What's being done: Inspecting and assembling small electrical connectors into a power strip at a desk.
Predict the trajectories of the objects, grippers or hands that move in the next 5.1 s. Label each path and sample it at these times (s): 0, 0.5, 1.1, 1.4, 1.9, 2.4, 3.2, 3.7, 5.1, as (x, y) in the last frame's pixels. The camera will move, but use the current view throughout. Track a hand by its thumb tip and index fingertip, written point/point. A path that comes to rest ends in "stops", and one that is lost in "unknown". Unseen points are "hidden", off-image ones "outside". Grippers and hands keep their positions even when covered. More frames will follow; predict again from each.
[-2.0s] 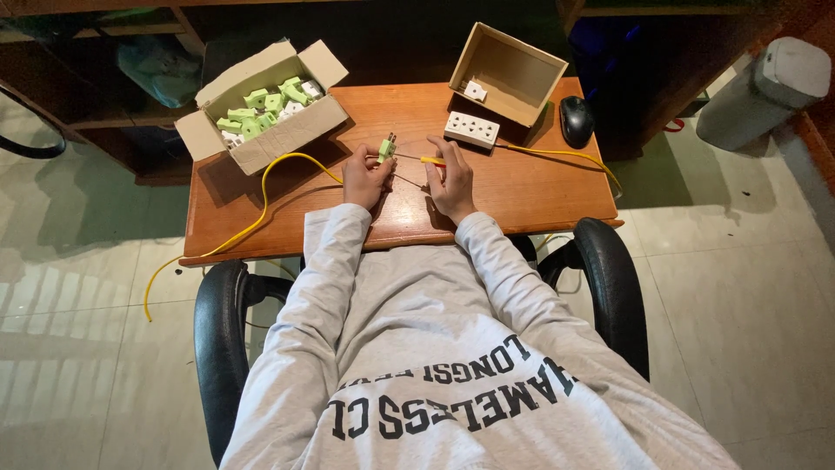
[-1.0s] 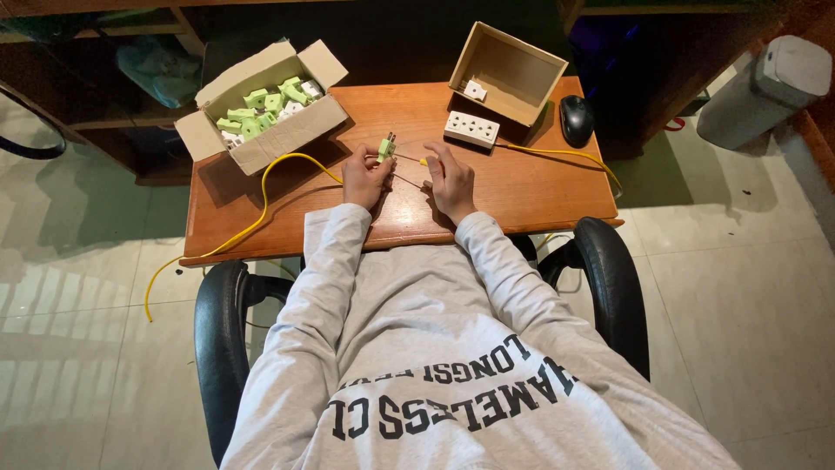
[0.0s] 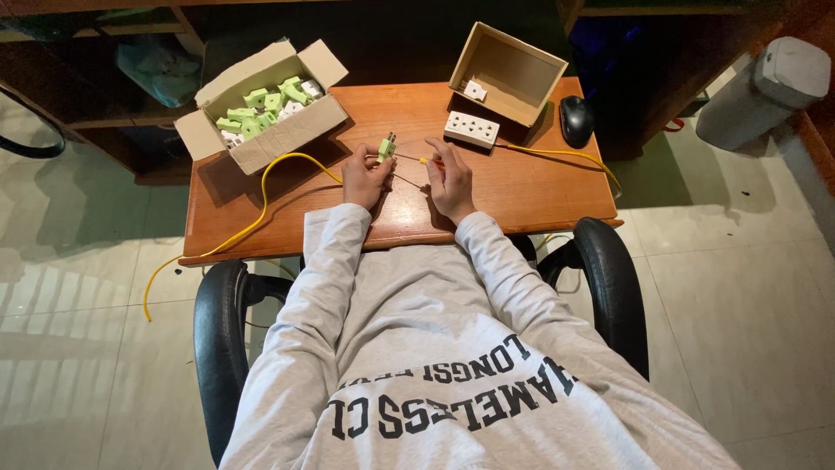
green plug body: (386, 149) (387, 150) (386, 149) (386, 149) (386, 150) (386, 148) (396, 152) (396, 155) (402, 160)
right hand: (429, 158)/(425, 138) (425, 157)/(431, 132) (427, 157)/(422, 141) (423, 161)/(425, 136) (423, 160)/(423, 139) (427, 157)/(421, 142) (439, 152)/(437, 143) (429, 150)/(428, 140) (413, 168)/(413, 160)

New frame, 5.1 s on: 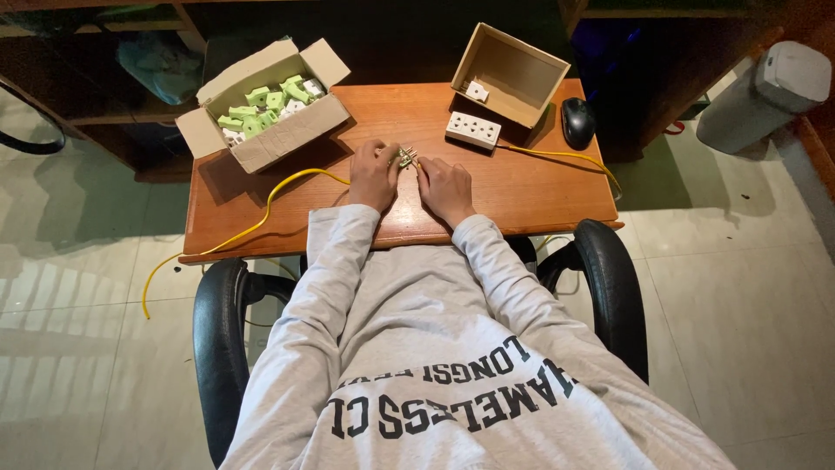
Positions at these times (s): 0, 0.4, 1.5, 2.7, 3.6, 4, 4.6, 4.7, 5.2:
yellow and red screwdriver: (419, 166) (419, 165) (422, 166) (424, 164) (423, 163) (438, 161) (431, 165) stops
left hand: (402, 158)/(397, 145) (412, 158)/(401, 150) (411, 160)/(407, 150) (388, 142)/(384, 134) (389, 145)/(383, 137) (401, 157)/(395, 148) (394, 152)/(390, 143) (396, 154)/(391, 145) (400, 156)/(395, 147)
right hand: (416, 168)/(415, 160) (417, 168)/(416, 161) (426, 166)/(425, 165) (427, 162)/(423, 160) (426, 161)/(422, 158) (432, 155)/(431, 146) (439, 159)/(430, 143) stops

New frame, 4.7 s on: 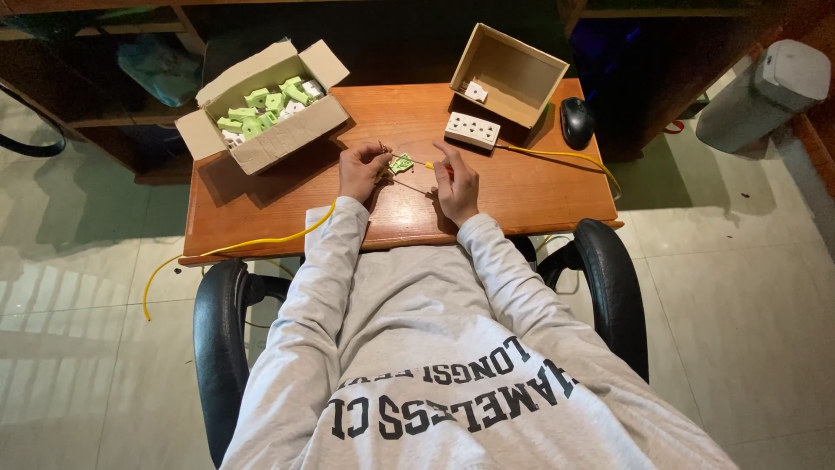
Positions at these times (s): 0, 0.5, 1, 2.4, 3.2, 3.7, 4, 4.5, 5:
right hand: (439, 161)/(434, 140) (435, 163)/(432, 142) (430, 163)/(431, 140) (436, 156)/(431, 146) (431, 161)/(423, 154) (430, 163)/(421, 159) (430, 163)/(422, 162) (431, 161)/(423, 161) (427, 164)/(425, 148)

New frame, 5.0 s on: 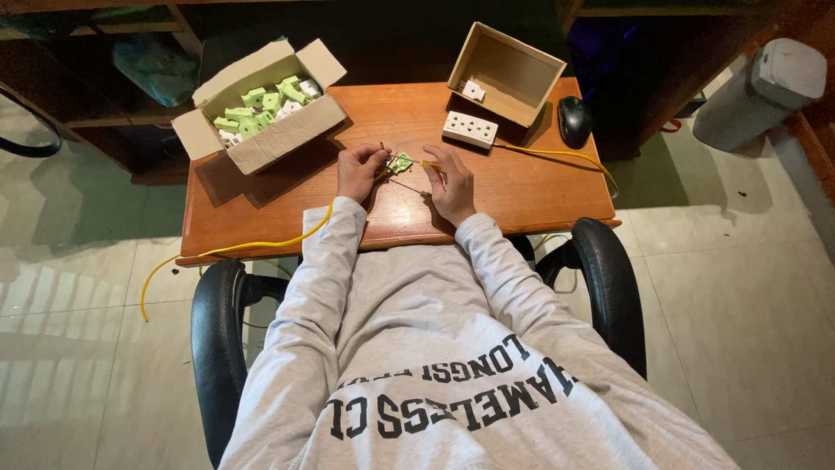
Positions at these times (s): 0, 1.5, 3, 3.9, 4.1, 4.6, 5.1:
yellow and red screwdriver: (425, 162) (427, 166) (436, 156) (440, 153) (441, 154) (436, 160) (430, 161)
left hand: (389, 149)/(390, 146) (391, 149)/(391, 145) (388, 160)/(373, 116) (404, 170)/(408, 160) (406, 169)/(407, 163) (397, 152)/(394, 148) (389, 151)/(394, 152)
right hand: (424, 162)/(422, 146) (431, 163)/(427, 144) (436, 152)/(436, 139) (443, 148)/(442, 136) (443, 148)/(443, 136) (436, 153)/(432, 144) (435, 155)/(427, 154)

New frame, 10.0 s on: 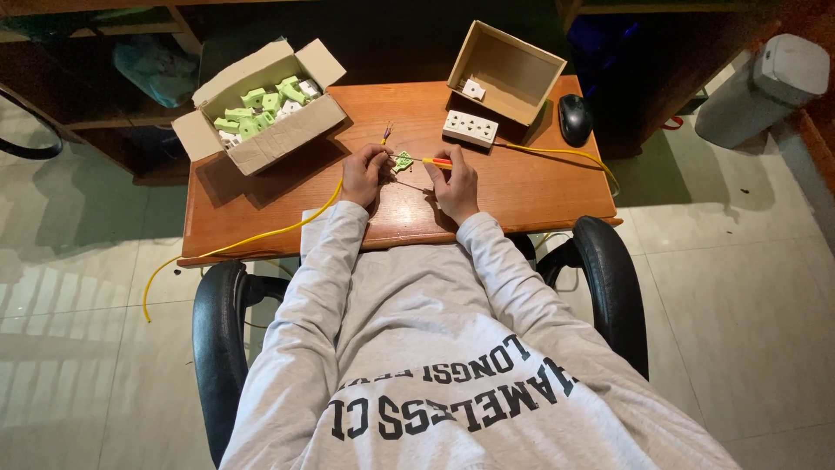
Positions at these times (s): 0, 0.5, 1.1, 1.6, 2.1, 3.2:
left hand: (389, 152)/(395, 152) (388, 152)/(394, 151) (388, 152)/(395, 149) (392, 160)/(394, 142) (389, 176)/(390, 163) (393, 162)/(386, 158)
right hand: (423, 160)/(437, 156) (425, 159)/(438, 157) (425, 158)/(437, 158) (441, 147)/(447, 151) (441, 146)/(448, 151) (427, 156)/(435, 156)

